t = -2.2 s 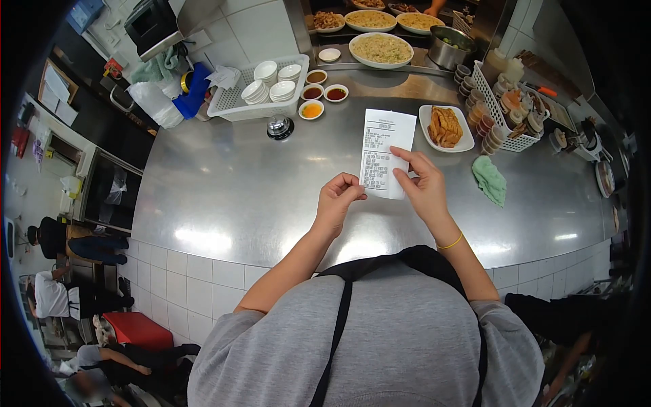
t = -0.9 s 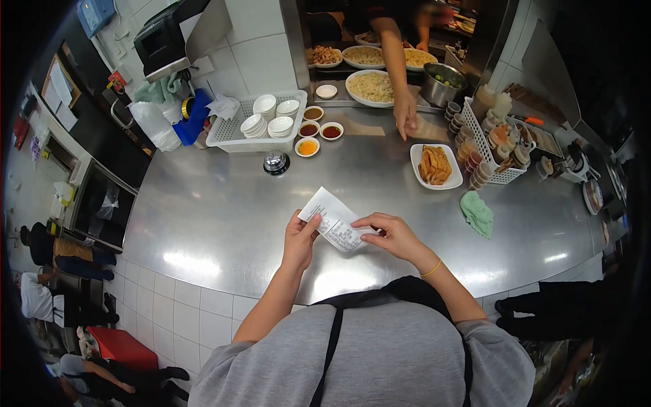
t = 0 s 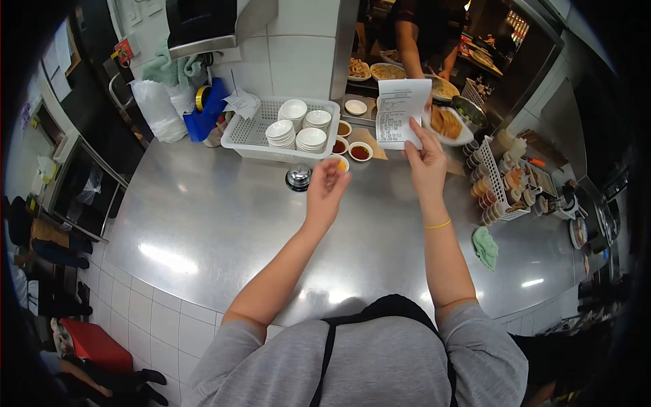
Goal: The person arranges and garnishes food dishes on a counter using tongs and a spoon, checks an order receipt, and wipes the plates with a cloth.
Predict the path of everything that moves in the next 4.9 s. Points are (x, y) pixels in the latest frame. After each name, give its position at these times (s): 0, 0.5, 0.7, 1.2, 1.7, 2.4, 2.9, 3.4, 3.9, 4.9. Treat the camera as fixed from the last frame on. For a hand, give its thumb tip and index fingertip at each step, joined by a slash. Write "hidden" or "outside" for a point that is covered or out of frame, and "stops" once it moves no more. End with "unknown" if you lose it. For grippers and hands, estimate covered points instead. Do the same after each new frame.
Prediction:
white printed order receipt: (401, 113) (382, 145) (373, 143) (365, 139) (370, 142) (367, 59) outside outside outside outside
left hand: (348, 177)/(340, 163) (367, 169)/(367, 166) (357, 162)/(356, 159) (350, 167)/(348, 163) (354, 165)/(352, 165) (346, 213)/(339, 195) (358, 231)/(361, 226) stops
right hand: (408, 143)/(412, 120) (393, 164)/(396, 136) (386, 166)/(390, 137) (380, 162)/(383, 134) (383, 163)/(386, 137) (416, 69)/(406, 60) outside outside outside outside

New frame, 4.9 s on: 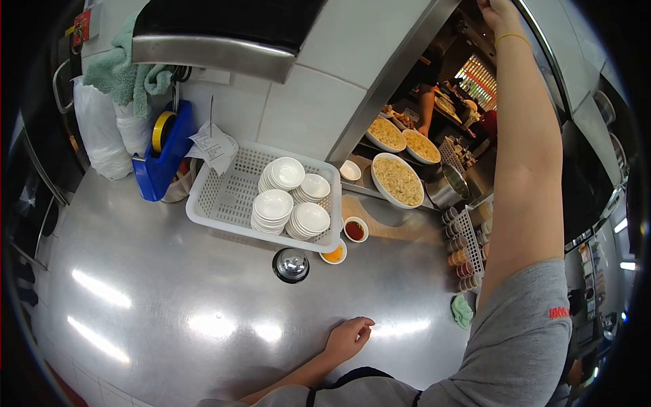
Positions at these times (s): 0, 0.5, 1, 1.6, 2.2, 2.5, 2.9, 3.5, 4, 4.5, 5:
white printed order receipt: (484, 2) (483, 2) outside hidden hidden hidden hidden hidden hidden hidden hidden
right hand: outside (496, 9)/(496, 5) (532, 92)/(521, 65) (488, 2)/outside (503, 2)/outside unknown

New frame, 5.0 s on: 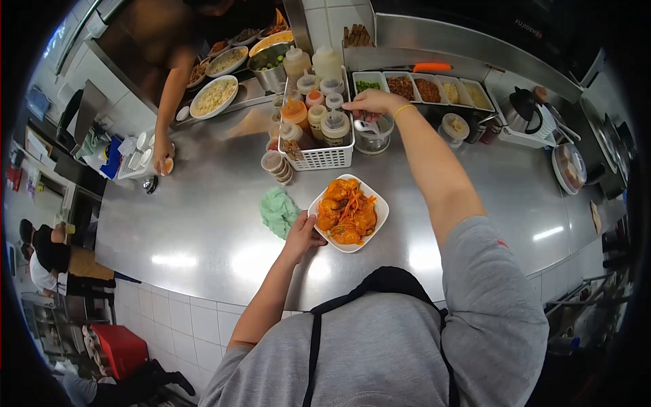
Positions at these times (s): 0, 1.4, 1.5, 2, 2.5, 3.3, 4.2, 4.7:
white square bowl of orange sauced food: (348, 213) (389, 209) (392, 212) (418, 234) stops
metal tongs: (363, 124) (343, 172) (399, 166) (441, 193) (447, 208) (466, 216) (455, 198) (471, 205)
left hand: (314, 215)/(319, 219) (371, 233)/(369, 225) (369, 233)/(369, 222) (389, 242)/(391, 234) stops
right hand: (342, 107)/(358, 115) (333, 188)/(334, 171) (385, 183)/(384, 165) (433, 207)/(433, 193) (442, 220)/(441, 206) (457, 228)/(459, 215) (451, 210)/(451, 196) (461, 218)/(461, 204)

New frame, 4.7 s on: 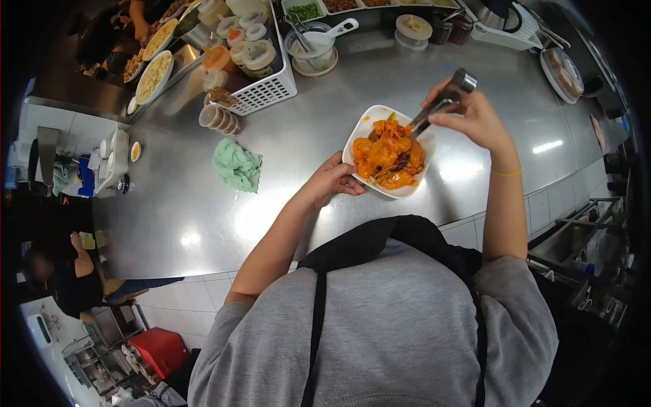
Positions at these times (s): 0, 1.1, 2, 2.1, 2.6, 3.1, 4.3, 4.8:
metal tongs: (441, 103) (414, 101) (434, 115) (433, 120) (449, 137) (447, 149) (435, 136) (452, 143)
right hand: (431, 122)/(429, 105) (411, 120)/(406, 103) (425, 139)/(423, 118) (430, 143)/(429, 122) (436, 150)/(440, 136) (438, 161)/(442, 147) (422, 150)/(428, 133) (444, 157)/(444, 136)

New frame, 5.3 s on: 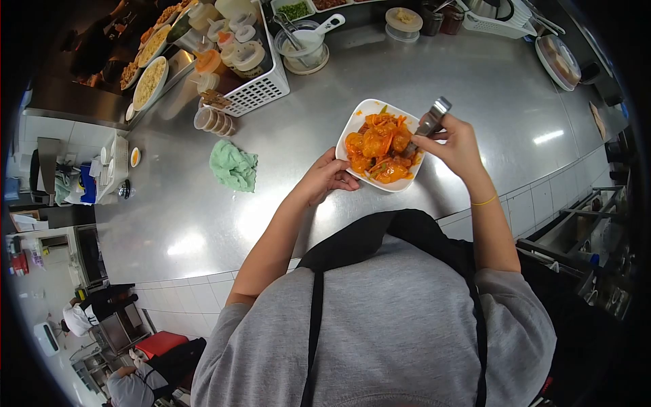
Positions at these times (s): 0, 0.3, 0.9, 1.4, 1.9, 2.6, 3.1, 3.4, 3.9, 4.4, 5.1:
metal tongs: (426, 127) (443, 100) (400, 104) (426, 95) (438, 117) (369, 108) (355, 125) (333, 122) (351, 113) (353, 116) (420, 115)
right hand: (418, 138)/(425, 124) (429, 115)/(433, 100) (400, 115)/(387, 103) (414, 109)/(409, 99) (421, 138)/(418, 113) (361, 129)/(362, 117) (353, 145)/(362, 128) (337, 139)/(342, 126) (348, 131)/(354, 118) (357, 139)/(349, 128) (414, 140)/(408, 121)

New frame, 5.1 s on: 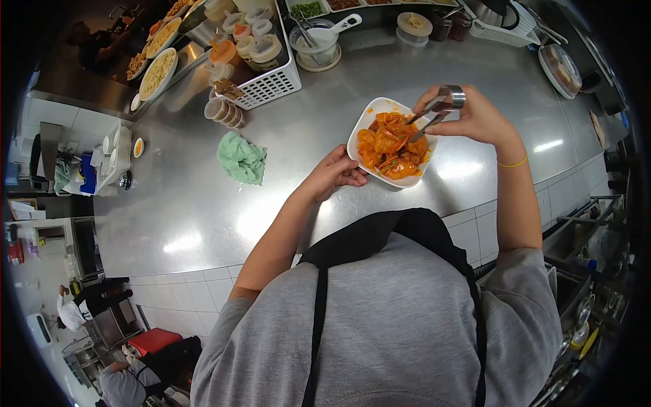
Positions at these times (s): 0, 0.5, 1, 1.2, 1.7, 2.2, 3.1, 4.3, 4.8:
white square bowl of orange sauced food: (393, 142) (393, 143) (393, 143) (393, 142) (393, 142) (393, 143) (396, 133) (463, 52) (463, 53)
metal tongs: (435, 111) (427, 139) (433, 112) (448, 111) (430, 144) (445, 47) (306, 33) stops
left hand: (355, 161)/(359, 153) (355, 161)/(360, 154) (355, 161)/(359, 153) (356, 162)/(360, 153) (356, 160)/(361, 152) (355, 162)/(360, 151) (360, 147)/(366, 139) (457, 70)/(452, 68) (451, 63)/(449, 70)
right hand: (429, 134)/(423, 116) (425, 159)/(422, 144) (428, 128)/(425, 111) (441, 131)/(439, 114) (427, 164)/(423, 148) (436, 54)/(436, 38) outside (502, 19)/(502, 20) (514, 32)/(515, 30)

